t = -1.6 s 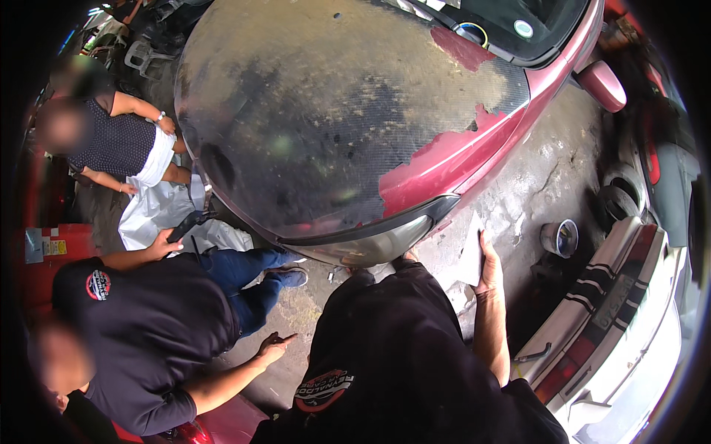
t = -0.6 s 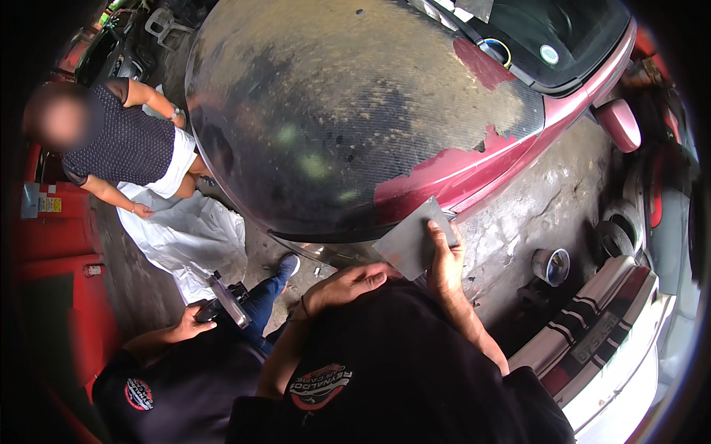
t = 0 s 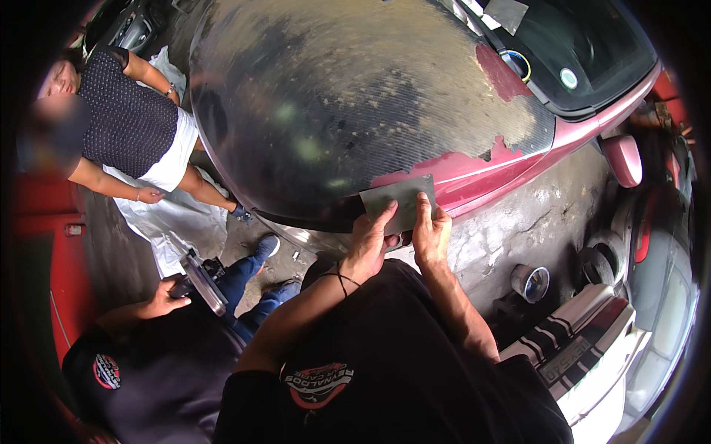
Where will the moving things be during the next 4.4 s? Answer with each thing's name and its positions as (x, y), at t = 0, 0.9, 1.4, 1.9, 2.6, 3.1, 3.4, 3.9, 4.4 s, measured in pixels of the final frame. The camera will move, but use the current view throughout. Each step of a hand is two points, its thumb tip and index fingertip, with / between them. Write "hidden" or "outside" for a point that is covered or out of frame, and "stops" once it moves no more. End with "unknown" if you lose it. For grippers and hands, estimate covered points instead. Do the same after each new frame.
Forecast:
flat grey metal scraper: (398, 203) (405, 192) (411, 198) (419, 188) (466, 192) (501, 170) (508, 180) (480, 191) (482, 216)
left hand: (392, 203)/(395, 206) (398, 192)/(401, 191) (407, 196)/(411, 197) (413, 187)/(418, 190) (406, 179)/(394, 168) (392, 159)/(392, 159) (330, 137)/(332, 142) (407, 171)/(392, 159) (254, 153)/(259, 163)
right hand: (422, 195)/(411, 206) (425, 181)/(418, 187) (437, 188)/(427, 197) (439, 171)/(434, 180) (493, 177)/(479, 186) (528, 159)/(510, 169) (534, 172)/(517, 179) (507, 178)/(491, 190) (507, 203)/(492, 210)

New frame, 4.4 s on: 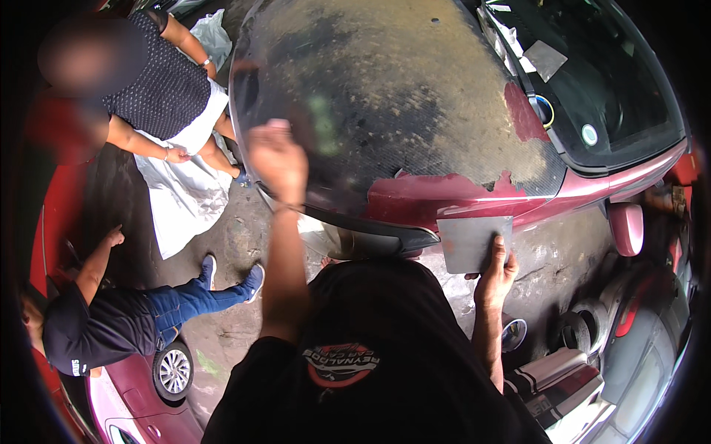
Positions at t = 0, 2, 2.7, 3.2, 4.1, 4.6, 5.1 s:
flat grey metal scraper: (474, 243) (459, 237) (373, 242) (376, 233) (375, 222) (379, 220) (371, 222)
left hand: (279, 123)/(280, 133) (242, 125)/(235, 124) (351, 239)/(362, 236) (355, 229)/(363, 231) (356, 222)/(364, 227) (358, 224)/(367, 222) (335, 225)/(336, 226)
right hand: (502, 237)/(486, 241) (485, 230)/(470, 234) (383, 243)/(379, 241) (384, 232)/(385, 231) (383, 219)/(386, 218) (386, 215)/(388, 213) (375, 208)/(381, 218)

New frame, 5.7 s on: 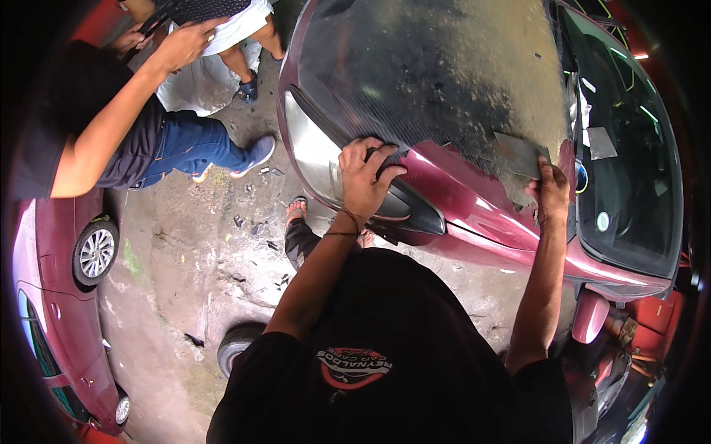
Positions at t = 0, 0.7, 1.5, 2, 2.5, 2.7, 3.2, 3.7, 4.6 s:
flat grey metal scraper: (521, 155) (529, 161) (529, 161) (529, 161) (529, 161) (529, 161) (529, 161) (529, 161) (532, 167)
left hand: (402, 168)/(393, 151) (389, 188)/(376, 184) (388, 168)/(380, 149) (381, 157)/(377, 152) (382, 159)/(378, 154) (385, 162)/(379, 154) (345, 29)/(340, 26) (305, 87)/(319, 95) (195, 255)/(197, 247)
right hand: (542, 158)/(535, 165) (433, 181)/(439, 171) (416, 152)/(415, 127) (521, 169)/(542, 153) (394, 159)/(397, 156) (396, 158)/(395, 155) (366, 17)/(370, 15) (525, 69)/(534, 61) (543, 177)/(543, 179)

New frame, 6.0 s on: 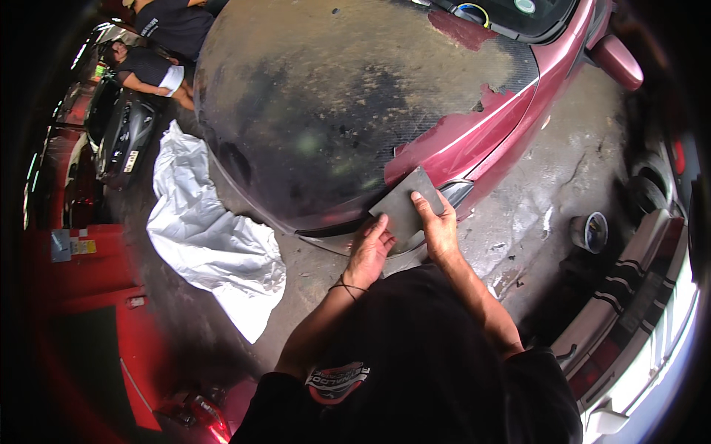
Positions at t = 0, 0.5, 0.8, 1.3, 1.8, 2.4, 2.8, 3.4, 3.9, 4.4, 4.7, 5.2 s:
flat grey metal scraper: (407, 204) (412, 179) (415, 170) (425, 166) (434, 158) (420, 203) (406, 198) (406, 196) (412, 179) (480, 220) (466, 250) (404, 286)
left hand: (382, 216)/(383, 217) (407, 180)/(409, 188) (411, 169)/(415, 179) (421, 162)/(426, 171) (431, 156)/(442, 165) (423, 224)/(431, 218) (408, 216)/(418, 209) (406, 215)/(412, 208) (411, 216)/(416, 222) (378, 199)/(365, 189) (358, 192)/(382, 186) (377, 187)/(380, 188)
right hand: (416, 193)/(414, 190) (435, 167)/(432, 179) (441, 154)/(440, 163) (448, 150)/(450, 154) (452, 141)/(448, 149) (417, 203)/(429, 207) (401, 193)/(413, 192) (399, 192)/(413, 188) (418, 179)/(425, 179) (478, 220)/(480, 220) (466, 248)/(464, 243) (396, 289)/(413, 278)

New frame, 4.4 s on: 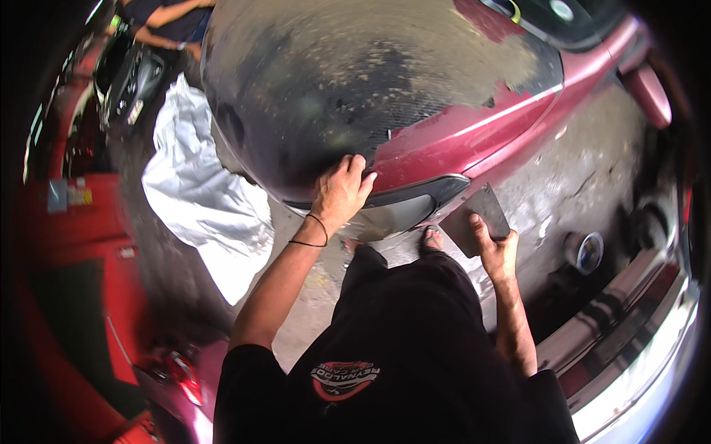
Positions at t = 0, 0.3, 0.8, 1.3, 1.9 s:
flat grey metal scraper: (474, 220) (454, 247) (385, 273) (393, 240) (340, 206)
left hand: (372, 178)/(360, 166) (351, 168)/(377, 166) (372, 166)/(375, 167) (368, 167)/(373, 168) (365, 171)/(368, 171)
right hand: (473, 219)/(475, 219) (454, 245)/(454, 239) (375, 275)/(395, 265) (404, 221)/(391, 218) (366, 180)/(377, 176)

